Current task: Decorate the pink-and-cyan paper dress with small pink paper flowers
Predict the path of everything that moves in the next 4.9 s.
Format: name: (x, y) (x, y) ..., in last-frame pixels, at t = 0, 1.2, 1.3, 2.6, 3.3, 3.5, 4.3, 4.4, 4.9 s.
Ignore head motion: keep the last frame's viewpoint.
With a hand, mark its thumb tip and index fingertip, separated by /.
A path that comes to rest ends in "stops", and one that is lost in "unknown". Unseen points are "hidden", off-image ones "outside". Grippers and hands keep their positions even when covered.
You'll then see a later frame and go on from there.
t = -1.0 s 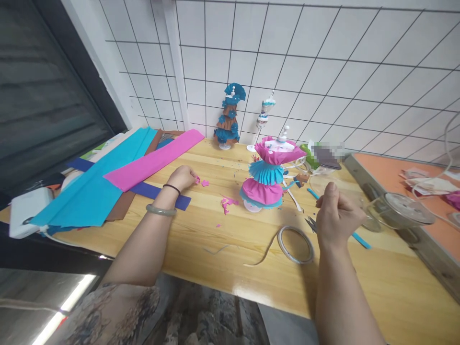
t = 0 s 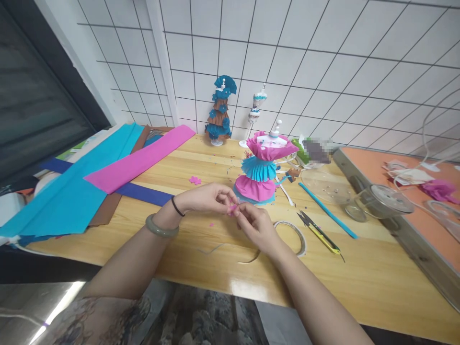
small pink paper flower: (233, 208) (236, 208) (237, 206) (232, 221) (234, 226) (235, 222) stops
left hand: (233, 213)/(239, 206) (238, 206)/(236, 211) (238, 210)/(236, 213) (227, 225)/(226, 226) (237, 226)/(231, 231) (236, 226)/(233, 226) (266, 250)/(264, 229) (274, 261)/(272, 233) (275, 260)/(272, 234)
right hand: (235, 214)/(234, 218) (239, 208)/(238, 215) (239, 208)/(237, 215) (231, 230)/(237, 238) (335, 191)/(310, 204) (278, 221)/(280, 231) (280, 254)/(282, 252) stops

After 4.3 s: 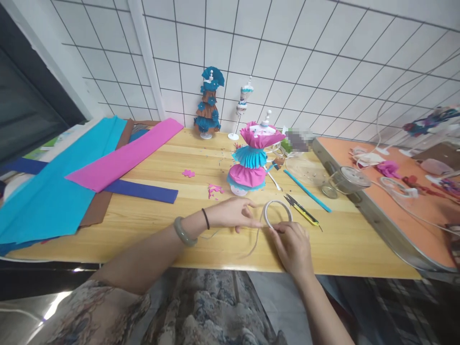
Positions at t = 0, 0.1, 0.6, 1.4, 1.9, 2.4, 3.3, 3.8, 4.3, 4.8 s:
left hand: (261, 227)/(257, 211) (268, 235)/(264, 214) (269, 234)/(264, 215) (262, 223)/(257, 227) (249, 244)/(252, 239) (258, 238)/(257, 239) (247, 234)/(250, 234) (261, 239)/(267, 223) (253, 241)/(261, 235) (255, 242)/(265, 234)
right hand: (272, 231)/(273, 229) (273, 232)/(274, 230) (273, 231)/(272, 228) (276, 226)/(275, 223) (276, 225)/(275, 223) (266, 241)/(262, 235) (270, 236)/(268, 236) (267, 238)/(263, 236) (269, 236)/(263, 235) (290, 223)/(288, 214)

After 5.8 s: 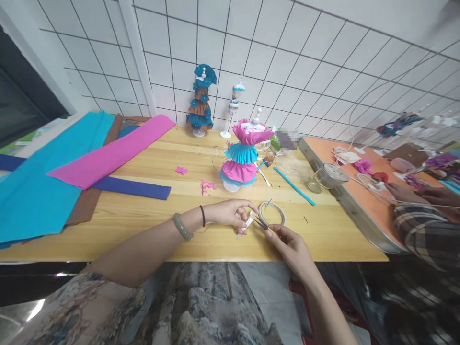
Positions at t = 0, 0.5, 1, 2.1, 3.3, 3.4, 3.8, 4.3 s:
yellow and black thread snips: (263, 223) (260, 222) (261, 221) (304, 225) stops
left hand: (251, 228)/(259, 214) (249, 230)/(260, 216) (250, 231)/(260, 215) (247, 219)/(256, 212) (245, 222)/(258, 217) (247, 222)/(258, 217) (252, 219)/(256, 219) (252, 212)/(250, 215)
right hand: (267, 233)/(266, 231) (263, 229)/(261, 229) (264, 229)/(261, 231) (284, 221)/(285, 211) (259, 217)/(255, 213) (258, 215)/(257, 214) (258, 216)/(256, 217) (254, 217)/(251, 213)

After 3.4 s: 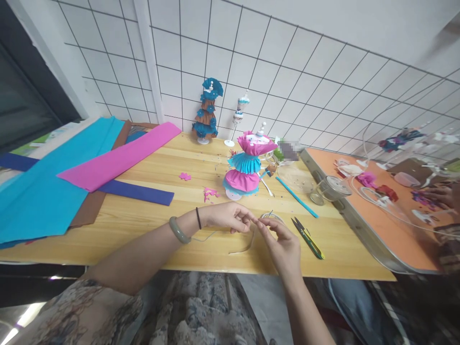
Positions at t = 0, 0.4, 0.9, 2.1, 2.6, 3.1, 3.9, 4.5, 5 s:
left hand: (249, 232)/(261, 227) (254, 230)/(258, 230) (254, 222)/(252, 225) (252, 220)/(257, 222) (251, 221)/(255, 223) (249, 213)/(255, 211) (249, 215)/(255, 213) (237, 184)/(243, 177) (236, 183)/(244, 173)
right hand: (260, 225)/(259, 224) (260, 226)/(258, 227) (257, 228)/(253, 223) (260, 221)/(259, 221) (258, 223)/(253, 213) (259, 222)/(255, 209) (258, 218)/(254, 213) (259, 201)/(253, 195) (249, 189)/(248, 171)

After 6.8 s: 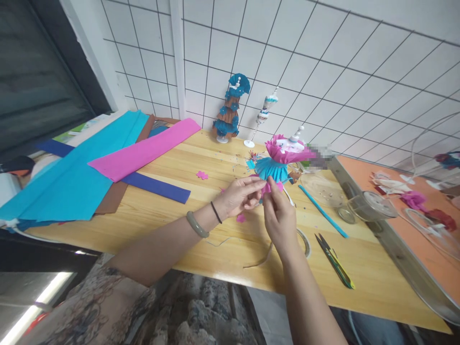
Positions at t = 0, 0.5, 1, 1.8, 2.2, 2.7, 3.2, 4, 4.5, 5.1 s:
left hand: (265, 183)/(264, 188) (270, 180)/(265, 186) (268, 180)/(265, 186) (263, 179)/(261, 184) (264, 179)/(261, 184) (266, 181)/(261, 184) (264, 180)/(262, 183) (262, 183)/(262, 183) (262, 183)/(262, 183) (208, 165)/(206, 166)
right hand: (267, 198)/(269, 177) (268, 197)/(271, 179) (277, 197)/(279, 177) (266, 198)/(268, 179) (266, 197)/(268, 179) (265, 197)/(268, 179) (269, 197)/(270, 178) (259, 213)/(254, 207) (283, 197)/(279, 190) (263, 222)/(266, 238)

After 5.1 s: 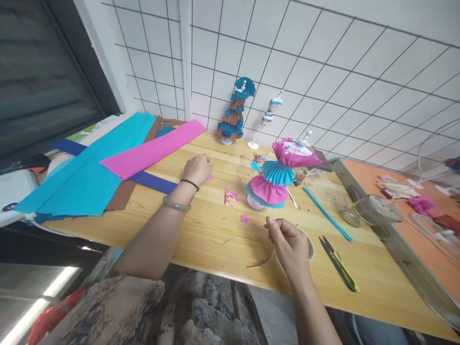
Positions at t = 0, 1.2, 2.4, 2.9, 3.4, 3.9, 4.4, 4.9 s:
small pink paper flower: (209, 177) (209, 176) (246, 196) (246, 199) (244, 201) (244, 202) (246, 206) (247, 211)
small pink paper flower: hidden hidden hidden hidden hidden hidden (236, 194) (209, 184)
left hand: (214, 166)/(212, 166) (208, 175)/(201, 176) (242, 199)/(239, 202) (242, 200)/(240, 203) (243, 201)/(240, 204) (245, 206)/(245, 210) (238, 194)/(237, 199) (205, 178)/(203, 168)
right hand: (267, 222)/(270, 237) (261, 240)/(264, 256) (245, 210)/(242, 207) (247, 212)/(244, 208) (248, 212)/(245, 216) (248, 211)/(244, 216) (249, 213)/(247, 219) (251, 218)/(249, 224)

